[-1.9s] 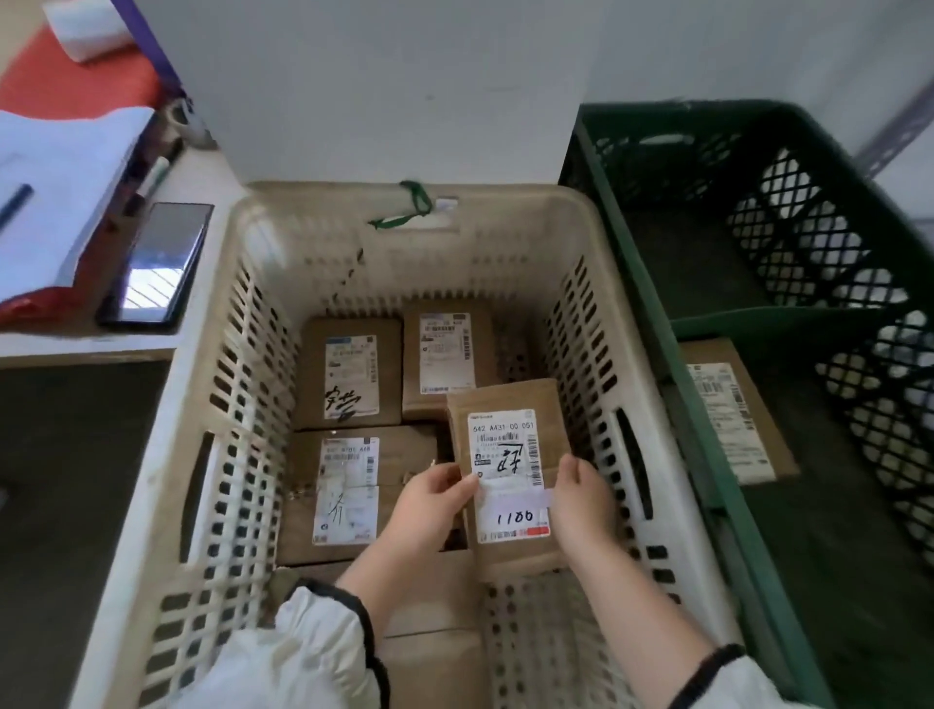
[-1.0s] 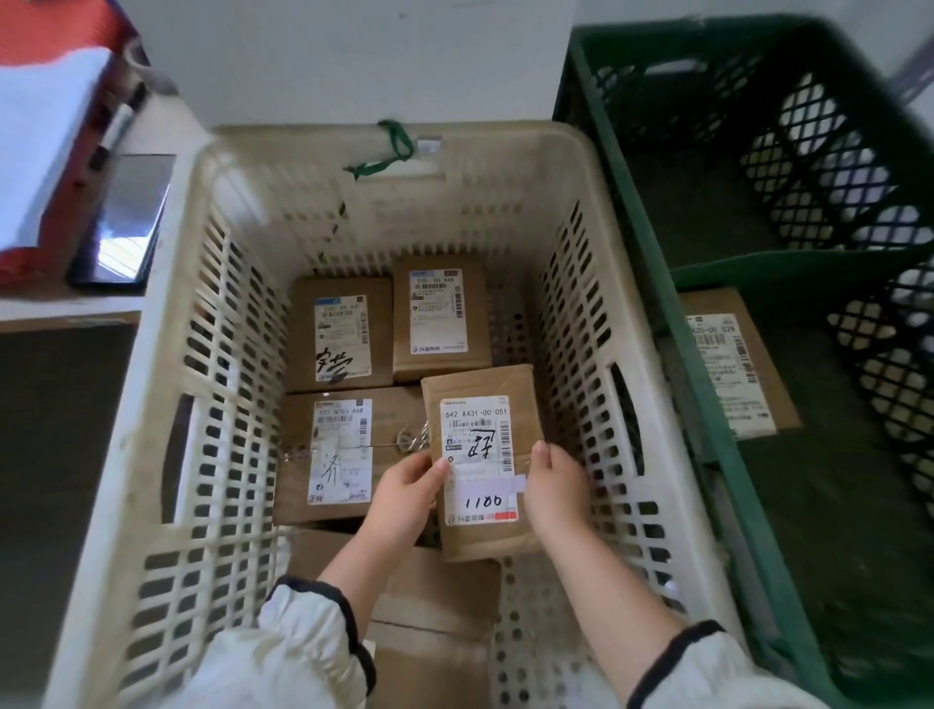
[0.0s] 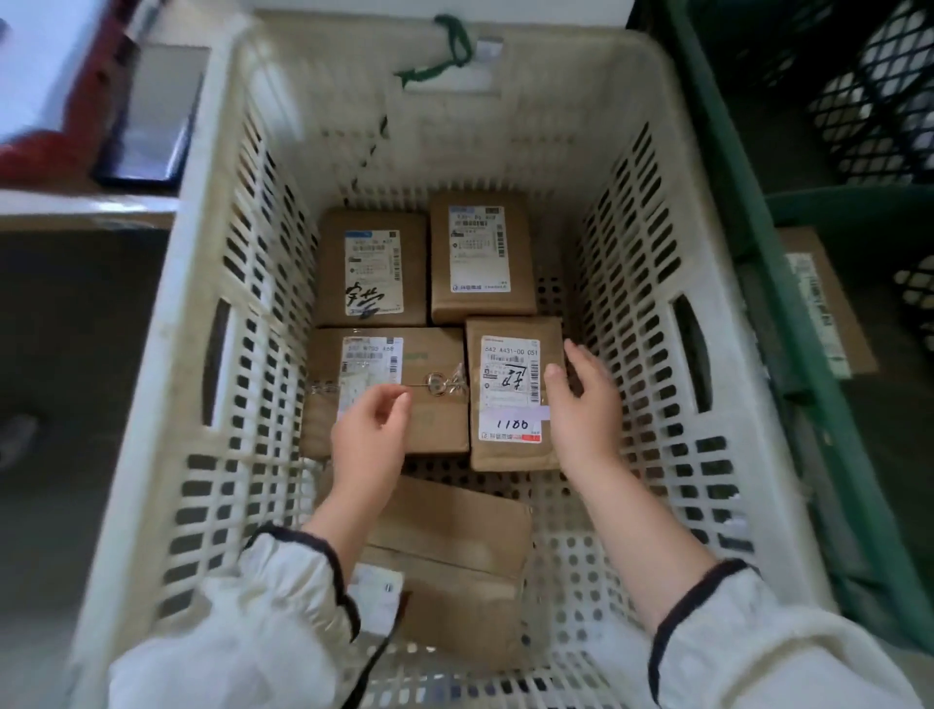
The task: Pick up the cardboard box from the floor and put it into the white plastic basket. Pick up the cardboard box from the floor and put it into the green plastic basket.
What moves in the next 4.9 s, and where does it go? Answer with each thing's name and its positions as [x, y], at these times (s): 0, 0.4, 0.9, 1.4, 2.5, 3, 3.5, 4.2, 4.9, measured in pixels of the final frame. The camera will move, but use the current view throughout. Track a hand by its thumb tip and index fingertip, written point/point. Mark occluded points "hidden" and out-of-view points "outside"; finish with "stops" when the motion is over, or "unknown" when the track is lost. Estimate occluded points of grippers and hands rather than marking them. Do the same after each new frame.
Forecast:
wide taped cardboard box: [435, 567] [412, 570] [398, 548] [396, 557] hidden hidden hidden hidden hidden
left hand: [402, 395]/[412, 392] [337, 543]/[320, 528] [319, 549]/[318, 532] [328, 550]/[325, 546] unknown
right hand: [554, 363]/[567, 334] [507, 579]/[510, 580] [501, 546]/[491, 517] [491, 553]/[514, 518] unknown

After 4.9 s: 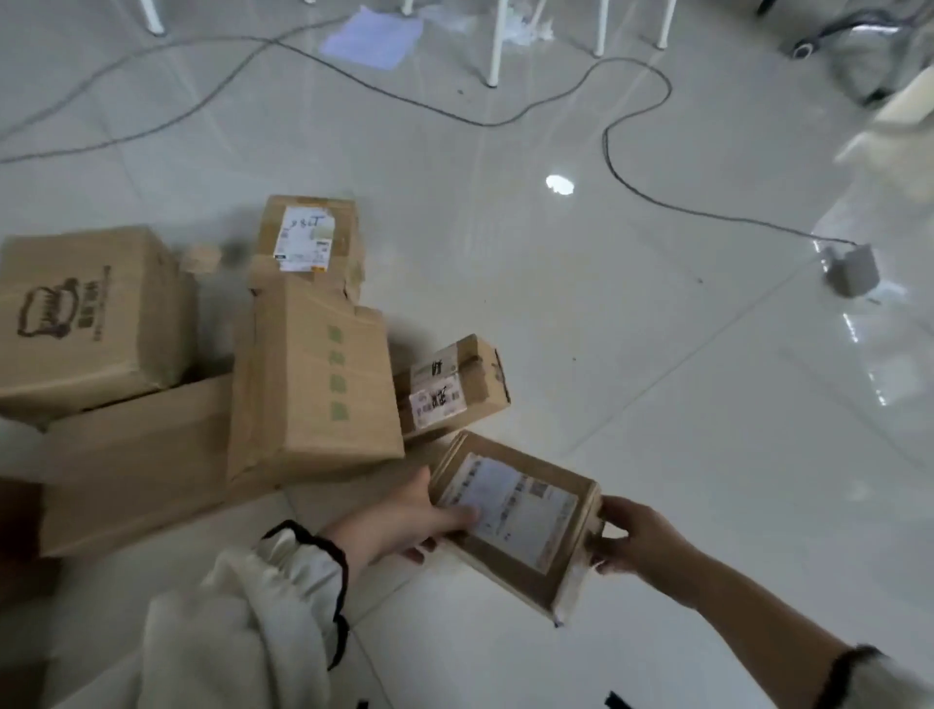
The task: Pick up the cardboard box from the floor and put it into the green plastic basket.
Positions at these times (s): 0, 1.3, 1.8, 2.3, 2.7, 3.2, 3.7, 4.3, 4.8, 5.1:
flat cardboard box with large label and orange logo: [514, 522] [464, 544] [472, 532] [816, 450] hidden hidden hidden hidden hidden hidden
left hand: [482, 511]/[455, 484] [438, 498]/[450, 498] [445, 498]/[451, 489] [563, 411]/[551, 390] unknown
right hand: [596, 550]/[572, 520] [530, 537]/[494, 547] [538, 542]/[501, 551] [771, 530]/[695, 534] unknown

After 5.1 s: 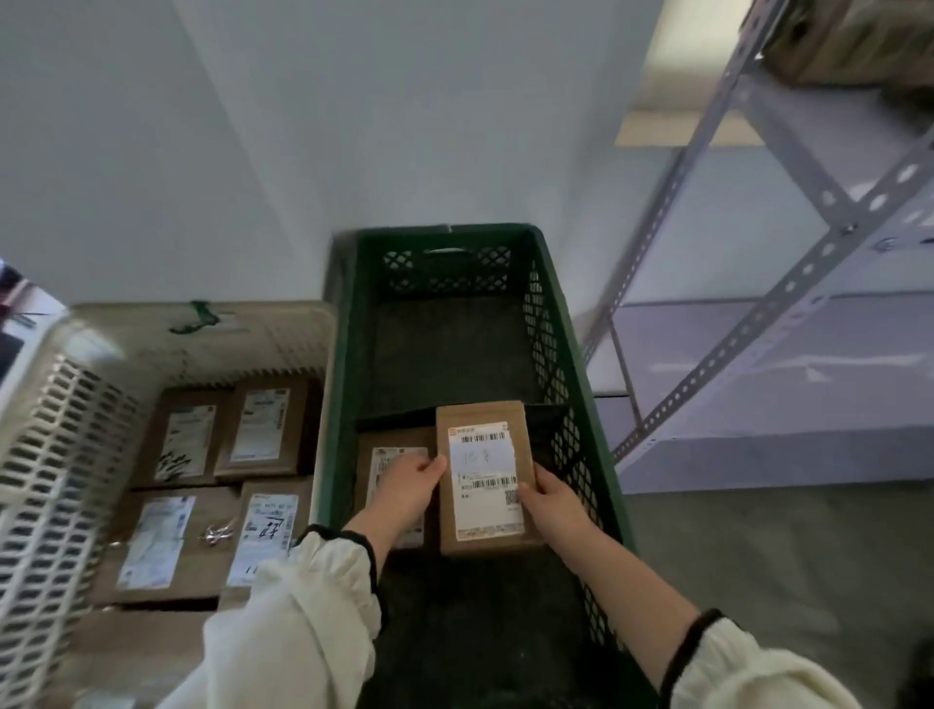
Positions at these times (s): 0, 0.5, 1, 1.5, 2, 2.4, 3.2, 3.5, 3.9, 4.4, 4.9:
left hand: [444, 451]/[450, 456] [449, 465]/[446, 461] [444, 441]/[446, 439] [91, 625]/[97, 604] unknown
right hand: [517, 481]/[513, 461] [515, 489]/[509, 475] [503, 443]/[507, 407] [179, 548]/[178, 505] unknown

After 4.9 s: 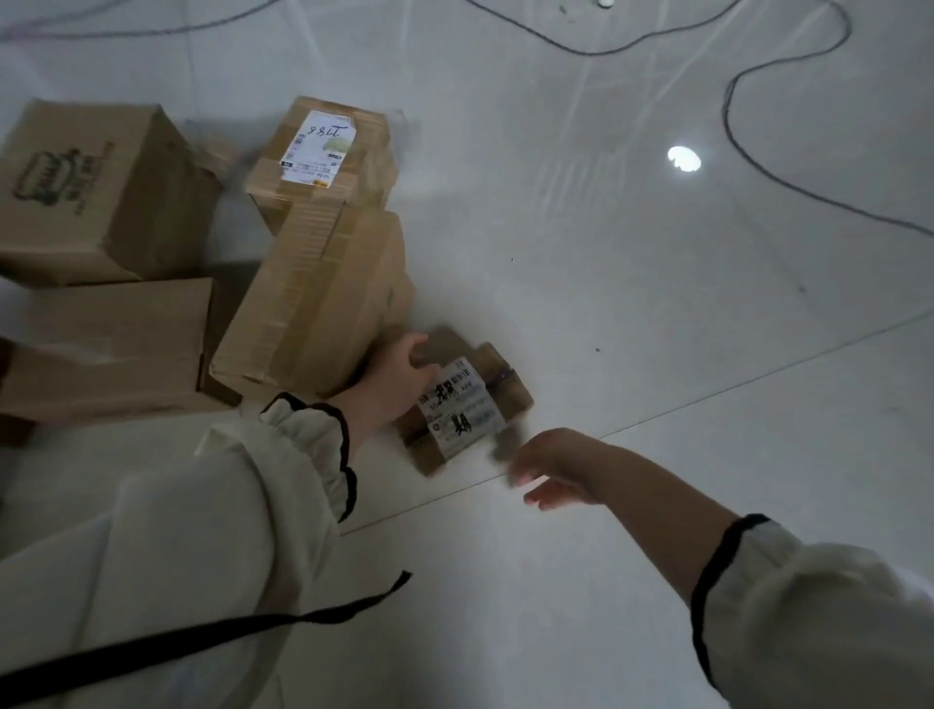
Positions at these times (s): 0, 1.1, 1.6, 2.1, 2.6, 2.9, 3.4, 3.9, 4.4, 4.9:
small narrow cardboard box with dark tape stripe: [463, 406] [454, 410] [632, 127] hidden hidden hidden hidden hidden hidden hidden
left hand: [438, 361]/[427, 332] [418, 385]/[410, 396] [517, 7]/[495, 63] unknown
right hand: [515, 479]/[510, 471] [505, 410]/[511, 404] [805, 163]/[804, 131] unknown

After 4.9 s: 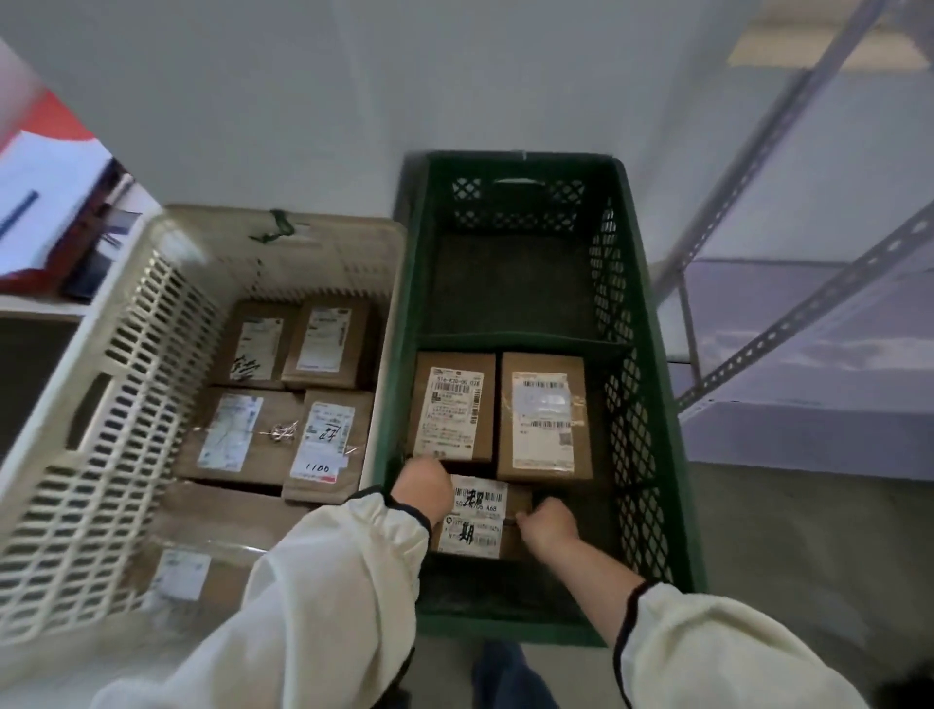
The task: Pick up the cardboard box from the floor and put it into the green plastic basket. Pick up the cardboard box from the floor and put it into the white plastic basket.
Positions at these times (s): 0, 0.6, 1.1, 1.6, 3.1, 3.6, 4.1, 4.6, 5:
small narrow cardboard box with dark tape stripe: [476, 517] [469, 521] [453, 533] [453, 533] hidden hidden hidden hidden hidden
left hand: [437, 475]/[434, 481] [430, 484]/[426, 480] [424, 451]/[452, 423] outside/[71, 642] unknown
right hand: [522, 510]/[523, 518] [496, 508]/[498, 510] [523, 447]/[529, 433] [227, 584]/[261, 546] unknown

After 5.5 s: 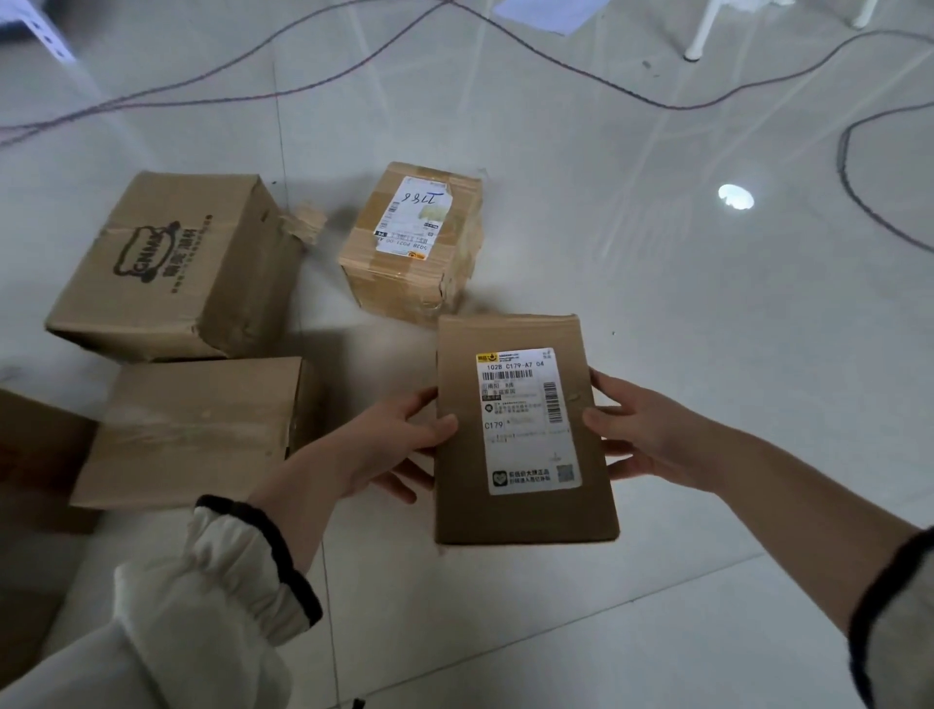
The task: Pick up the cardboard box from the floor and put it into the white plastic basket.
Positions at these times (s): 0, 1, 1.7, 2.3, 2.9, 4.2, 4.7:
cardboard box with green print and yellow-logo label: [522, 428] [537, 366] hidden hidden hidden hidden hidden
left hand: [457, 419]/[443, 387] [443, 350]/[453, 318] unknown
right hand: [574, 416]/[565, 368] [691, 367]/[621, 340] unknown

